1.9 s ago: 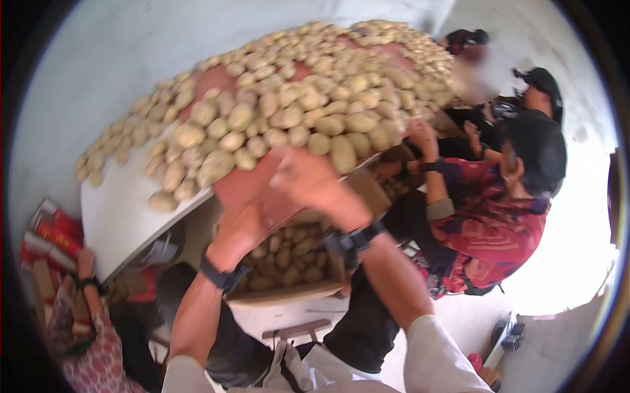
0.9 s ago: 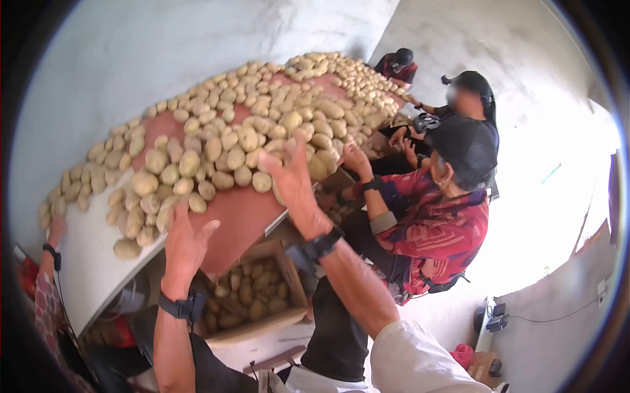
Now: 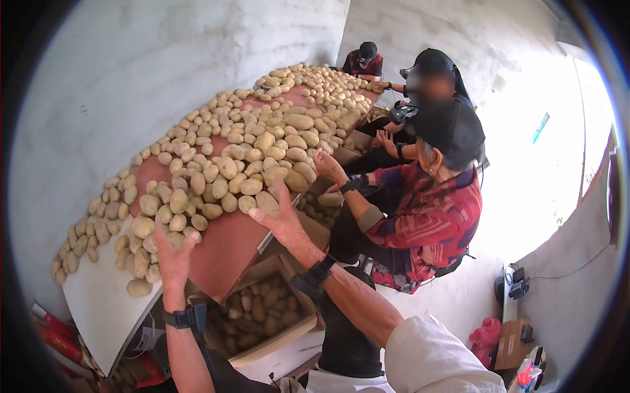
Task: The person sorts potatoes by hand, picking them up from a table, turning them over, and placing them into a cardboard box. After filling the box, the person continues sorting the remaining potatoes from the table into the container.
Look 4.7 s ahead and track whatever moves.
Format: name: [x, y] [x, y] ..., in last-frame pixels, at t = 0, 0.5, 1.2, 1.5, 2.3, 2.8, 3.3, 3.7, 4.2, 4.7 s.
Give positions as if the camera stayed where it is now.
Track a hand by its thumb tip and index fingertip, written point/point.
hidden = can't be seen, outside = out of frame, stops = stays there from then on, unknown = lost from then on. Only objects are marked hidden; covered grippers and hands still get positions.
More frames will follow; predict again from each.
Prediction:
round pale potato: hidden hidden hidden hidden hidden [181, 211] [184, 226] [210, 230] [227, 239] [230, 252]
small greenish potato: [192, 235] [192, 235] [192, 235] [192, 235] [192, 235] [192, 235] [192, 235] [192, 235] [187, 253] [201, 258]
left hand: [196, 237]/[160, 215] [199, 236]/[163, 216] [254, 264]/[239, 234] [249, 263]/[237, 240] [197, 278]/[185, 273] [185, 271]/[171, 265] [181, 270]/[165, 251] [173, 266]/[166, 243] [179, 264]/[181, 245] [203, 269]/[202, 247]
right hand: [251, 212]/[276, 177] [219, 168]/[253, 124] [288, 208]/[290, 203] [258, 230]/[256, 222] [186, 207]/[194, 192] [178, 223]/[179, 202] [183, 239]/[180, 216] [213, 243]/[208, 217] [224, 240]/[220, 231] [236, 258]/[229, 241]

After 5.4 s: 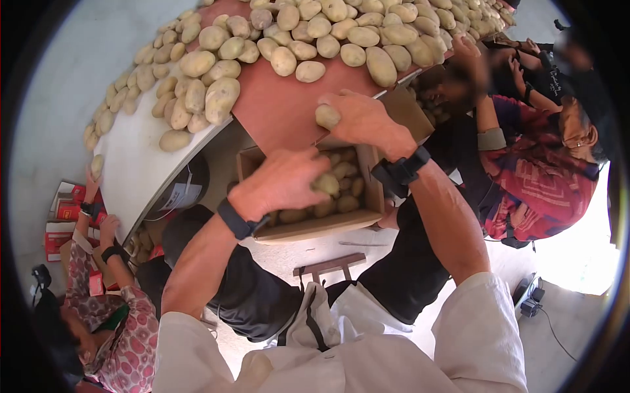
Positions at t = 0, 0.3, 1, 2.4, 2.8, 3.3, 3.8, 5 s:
round pale potato: [327, 116] [341, 140] [343, 183] hidden hidden hidden hidden hidden
small greenish potato: [326, 184] [306, 221] hidden hidden hidden hidden hidden hidden
oval beige potato: [310, 71] [310, 71] [310, 71] [295, 91] [304, 149] [314, 172] hidden hidden
oblong yellow potato: [283, 61] [283, 61] [283, 61] [283, 61] [283, 61] [283, 61] [283, 61] [295, 95]
oblong tan potato: [302, 50] [302, 50] [302, 50] [302, 50] [302, 50] [302, 50] [302, 50] [335, 74]
left hand: [319, 190]/[320, 164] [300, 222]/[304, 208] [310, 187]/[308, 174] [268, 143]/[266, 132] [265, 149]/[268, 136] [269, 152]/[270, 142] [282, 127]/[275, 114] [296, 107]/[290, 79]
right hand: [334, 120]/[329, 102] [351, 150]/[334, 125] [351, 193]/[341, 173] [299, 102]/[299, 80] [314, 160]/[303, 139] [334, 171]/[319, 156] [314, 95]/[314, 76] [323, 86]/[323, 79]

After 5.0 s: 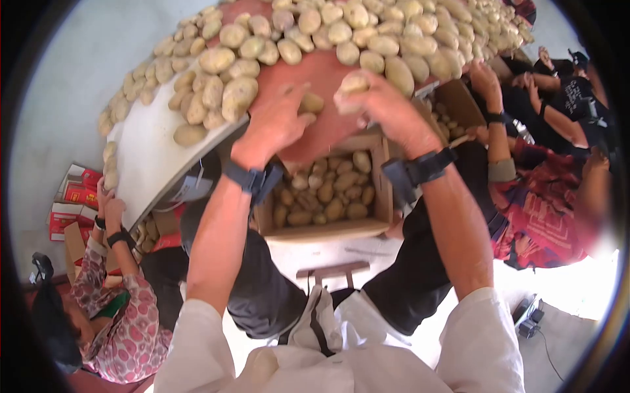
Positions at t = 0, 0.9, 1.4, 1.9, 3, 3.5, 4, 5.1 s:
oblong yellow potato: [311, 102] [312, 111] [302, 101] [258, 158] hidden hidden hidden hidden
oblong tan potato: [353, 85] [359, 171] [359, 164] [359, 164] hidden hidden hidden hidden
left hand: [311, 116]/[307, 87] [317, 118]/[306, 104] [312, 107]/[293, 108] [267, 165]/[251, 154] [267, 151]/[267, 150] [304, 127]/[299, 121] [308, 120]/[303, 111] [307, 138]/[294, 132]
right hand: [339, 97]/[340, 90] [356, 186]/[359, 174] [353, 155]/[352, 148] [351, 139]/[352, 138] [345, 146]/[346, 135] [329, 148]/[332, 139] [323, 149]/[328, 139] [316, 136]/[319, 130]

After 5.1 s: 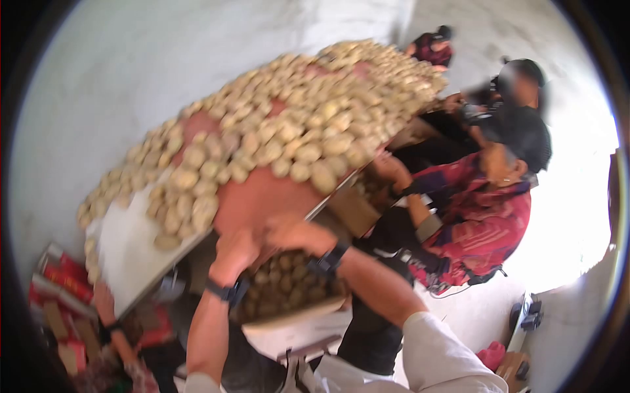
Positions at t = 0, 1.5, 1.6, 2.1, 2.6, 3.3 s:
slim pale yellow potato: [237, 172] [235, 183] [231, 187] [232, 205] stops
pinkish potato: hidden hidden hidden [249, 182] [287, 178] [300, 187]
left hand: [261, 240]/[251, 237] [250, 237]/[241, 225] [248, 235]/[240, 224] [252, 233]/[236, 217] [264, 224]/[247, 208] [268, 224]/[259, 204]
right hand: [267, 238]/[269, 232] [229, 161]/[234, 149] [228, 167]/[234, 157] [246, 195]/[255, 176] [277, 185]/[288, 174] [298, 197]/[307, 187]

